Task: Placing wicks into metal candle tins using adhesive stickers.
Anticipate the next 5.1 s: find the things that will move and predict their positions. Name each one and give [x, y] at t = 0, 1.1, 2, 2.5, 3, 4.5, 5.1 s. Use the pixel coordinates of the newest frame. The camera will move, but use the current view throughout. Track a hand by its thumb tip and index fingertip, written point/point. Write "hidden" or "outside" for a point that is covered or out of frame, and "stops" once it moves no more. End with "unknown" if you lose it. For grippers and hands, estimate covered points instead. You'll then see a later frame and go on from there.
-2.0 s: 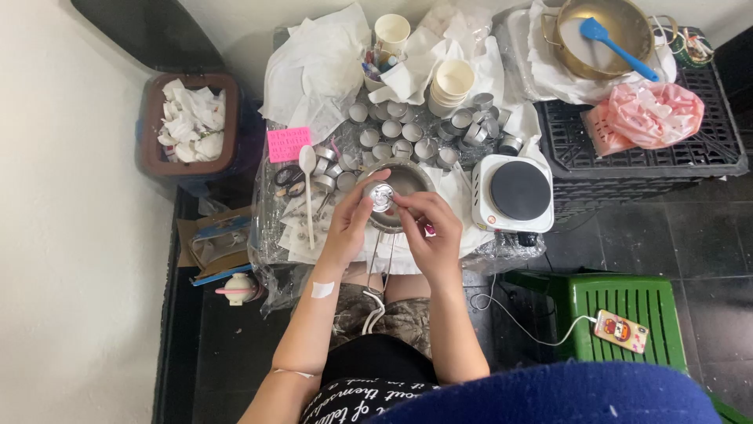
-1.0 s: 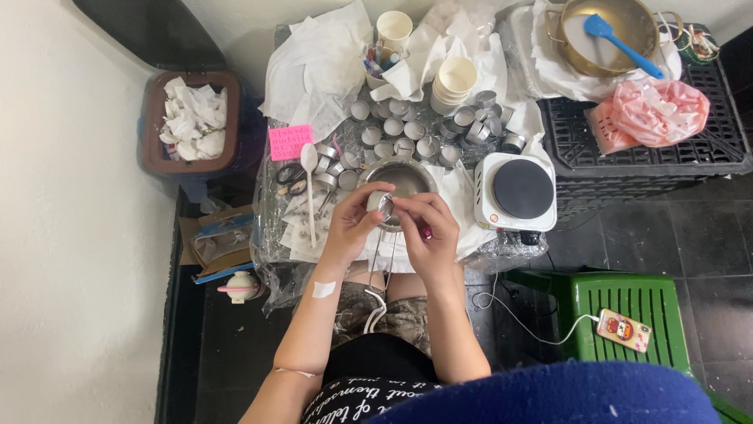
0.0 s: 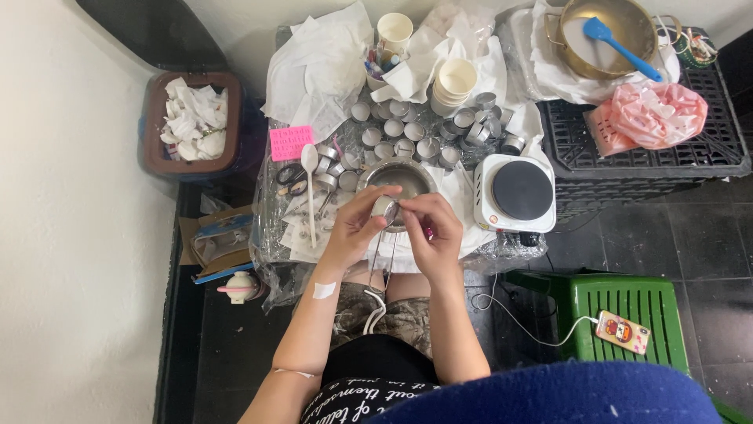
small silver candle tin: [385, 208] [400, 201] [403, 191] stops
left hand: [383, 223]/[397, 191] [411, 219]/[401, 182] [398, 208]/[398, 204] stops

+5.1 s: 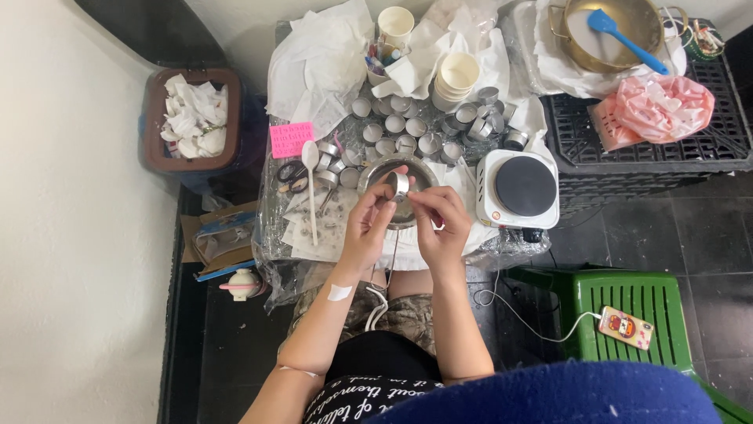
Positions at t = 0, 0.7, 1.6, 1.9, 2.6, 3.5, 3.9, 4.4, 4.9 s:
small silver candle tin: [398, 185] [400, 186] [403, 187] [382, 178] [378, 179] [389, 190] stops
thin metal tool with pink handle: [427, 212] [423, 217] [440, 209] [423, 200] [419, 198] [419, 209] stops
left hand: [393, 203]/[398, 198] [391, 204]/[398, 198] [396, 200]/[398, 201] [374, 185]/[378, 183] [361, 181]/[380, 172] [386, 191]/[392, 195] [384, 197]/[384, 195] [386, 201]/[385, 198] [392, 205]/[384, 201]
right hand: [414, 200]/[414, 195] [405, 211]/[410, 205] [423, 197]/[426, 192] [416, 191]/[408, 177] [408, 197]/[416, 185] [397, 201]/[400, 193] [410, 192]/[410, 199] [399, 206]/[402, 193] [405, 197]/[410, 199]

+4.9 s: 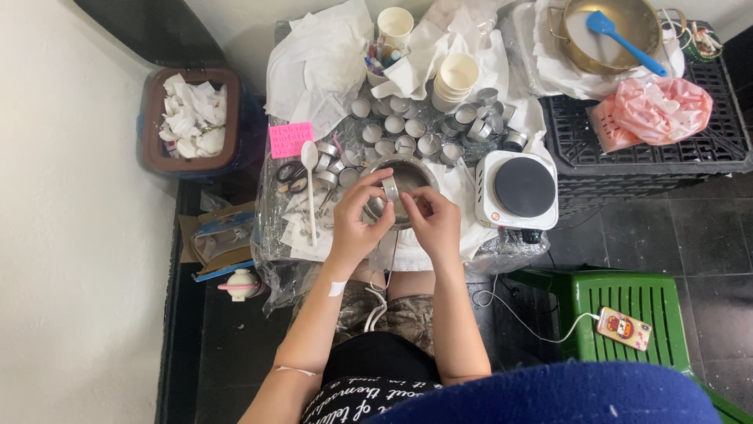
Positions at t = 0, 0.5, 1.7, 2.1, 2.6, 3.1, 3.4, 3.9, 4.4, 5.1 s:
small silver candle tin: [389, 188] [399, 201] [385, 189] [389, 194] [389, 185] [390, 189] [394, 191] [396, 194] [394, 193] [391, 189]
thin metal tool with pink handle: [424, 207] [427, 211] [427, 209] [422, 218] [418, 219] [422, 220] [422, 223] [423, 227] [420, 228] [415, 223]
left hand: [391, 205]/[383, 201] [385, 209]/[383, 207] [390, 204]/[377, 169] [394, 206]/[391, 179] [385, 200]/[386, 195] [387, 202]/[387, 203] [388, 203]/[389, 202] [389, 208]/[391, 207] [388, 208]/[389, 209] [385, 205]/[387, 203]
right hand: [404, 197]/[409, 198] [412, 204]/[413, 203] [417, 192]/[420, 196] [407, 207]/[409, 200] [401, 209]/[399, 200] [404, 212]/[402, 202] stops

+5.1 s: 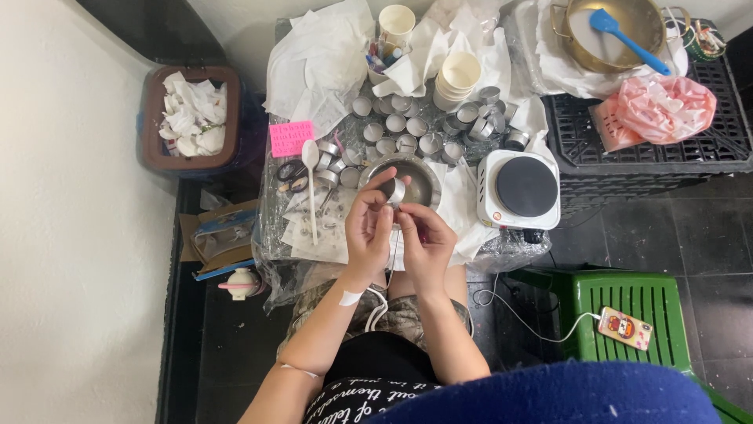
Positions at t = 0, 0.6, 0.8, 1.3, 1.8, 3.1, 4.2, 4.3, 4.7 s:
thin metal tool with pink handle: [415, 224] [414, 216] [428, 209] [418, 221] [418, 222] [421, 203] [434, 213] stops
left hand: [386, 205]/[388, 203] [383, 203]/[383, 197] [377, 200]/[377, 192] [388, 203]/[382, 195] [388, 205]/[382, 199] [369, 191]/[385, 180] [374, 191]/[391, 176] [374, 191]/[390, 175] [383, 198]/[395, 176]
right hand: [402, 216]/[403, 206] [405, 209]/[405, 196] [418, 199]/[422, 182] [402, 212]/[403, 201] [403, 215]/[402, 204] [413, 197]/[409, 188] [424, 204]/[426, 199] [421, 206]/[423, 202] [420, 210]/[422, 203]

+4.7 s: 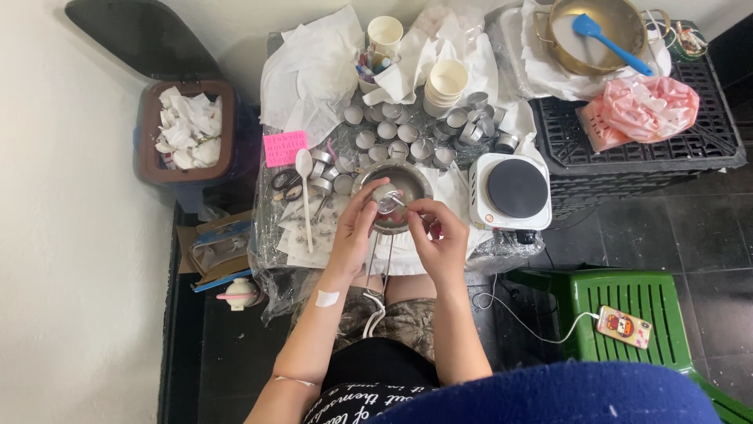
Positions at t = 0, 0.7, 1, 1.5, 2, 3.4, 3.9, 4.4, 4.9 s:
small silver candle tin: [386, 198] [387, 203] [378, 201] [375, 199] [379, 195] [325, 158] [326, 161] stops
small silver candle tin: [365, 139] [365, 139] [365, 139] [365, 139] [365, 139] [365, 139] [365, 139] [357, 122] [376, 180]
thin metal tool with pink handle: [420, 217] [423, 221] [436, 218] [432, 219] [420, 214] [411, 206] [415, 205] stops
left hand: [374, 203]/[385, 181] [387, 207]/[391, 189] [377, 208]/[383, 190] [364, 202]/[377, 186] [369, 198]/[387, 186] [340, 169]/[315, 149] [363, 158]/[362, 146] [358, 132]/[352, 132] [360, 182]/[373, 161]
right hand: [411, 213]/[413, 207] [408, 212]/[409, 207] [424, 209]/[424, 204] [420, 211]/[421, 206] [411, 212]/[414, 206] [406, 208]/[403, 196] [409, 207]/[409, 198] [410, 205]/[408, 198] [409, 206]/[406, 191]

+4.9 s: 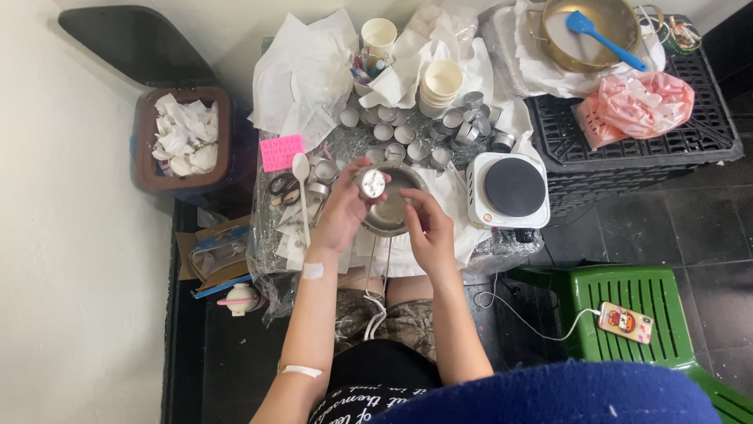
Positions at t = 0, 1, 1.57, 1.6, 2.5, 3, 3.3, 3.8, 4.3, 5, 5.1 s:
small silver candle tin: [372, 184] [375, 198] [383, 187] [383, 189] [381, 179] [378, 179] [375, 180] [372, 177] [371, 167] [377, 175] [376, 177]
thin metal tool with pink handle: [416, 210] [410, 212] [409, 206] [409, 208] [403, 199] [402, 199] [401, 199] [398, 198] [402, 187] stops
left hand: [356, 186]/[369, 165] [357, 180]/[387, 190] [366, 173]/[393, 181] [366, 171]/[393, 181] [365, 162]/[391, 178] [361, 161]/[387, 177] [358, 163]/[384, 177] [357, 161]/[382, 173] [357, 168]/[365, 159] [361, 170]/[374, 157] [360, 170]/[375, 159]
right hand: [406, 209]/[403, 194] [407, 211]/[402, 201] [400, 205]/[398, 197] [400, 204]/[398, 196] [401, 195]/[397, 187] [396, 195]/[394, 189] [394, 195]/[390, 189] [395, 195]/[391, 188] [400, 189]/[402, 181] stops

